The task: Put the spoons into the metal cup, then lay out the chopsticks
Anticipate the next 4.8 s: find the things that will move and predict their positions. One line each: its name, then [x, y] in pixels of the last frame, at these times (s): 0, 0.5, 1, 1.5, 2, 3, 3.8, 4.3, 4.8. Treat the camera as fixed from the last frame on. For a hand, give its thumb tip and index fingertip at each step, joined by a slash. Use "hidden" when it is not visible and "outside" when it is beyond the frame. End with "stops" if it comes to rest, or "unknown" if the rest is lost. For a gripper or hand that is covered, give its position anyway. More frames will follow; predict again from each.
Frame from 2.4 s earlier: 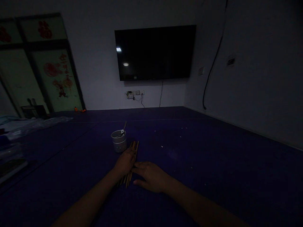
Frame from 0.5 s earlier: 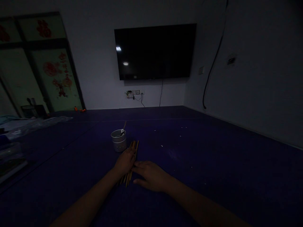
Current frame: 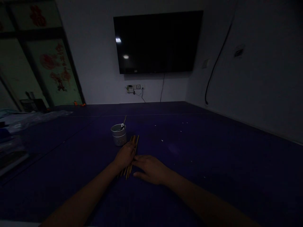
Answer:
left hand: [135, 149]/[138, 146] [135, 149]/[139, 146] [133, 150]/[138, 149] [132, 149]/[137, 146] [133, 148]/[138, 145] [137, 149]/[137, 143] [135, 145]/[136, 140] [132, 148]/[136, 148] [133, 149]/[138, 144]
right hand: [133, 177]/[130, 166] [134, 177]/[130, 167] [134, 177]/[130, 167] [134, 175]/[131, 167] [134, 175]/[130, 167] [134, 173]/[133, 167] [135, 168]/[135, 164] [136, 171]/[133, 163] [136, 170]/[133, 164]

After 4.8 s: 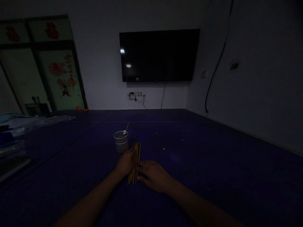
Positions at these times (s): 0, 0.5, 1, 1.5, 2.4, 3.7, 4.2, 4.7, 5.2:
left hand: [134, 157]/[140, 152] [134, 158]/[139, 153] [134, 156]/[139, 154] [133, 156]/[138, 154] [133, 156]/[134, 158] [135, 159]/[135, 163] [134, 158]/[135, 162] [135, 156]/[135, 160] [136, 157]/[137, 162]
right hand: [138, 180]/[134, 173] [138, 180]/[133, 169] [138, 181]/[132, 171] [138, 181]/[133, 172] [138, 181]/[133, 172] [137, 178]/[135, 169] [138, 177]/[135, 170] [137, 179]/[134, 171] [139, 169]/[138, 167]

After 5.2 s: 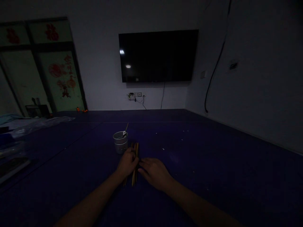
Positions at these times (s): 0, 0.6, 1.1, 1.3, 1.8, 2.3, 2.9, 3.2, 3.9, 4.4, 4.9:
right hand: [139, 169]/[138, 168] [140, 168]/[140, 169] [138, 173]/[138, 172] [138, 173]/[138, 171] [139, 172]/[139, 172] [139, 173]/[139, 172] [138, 175]/[139, 173] stops

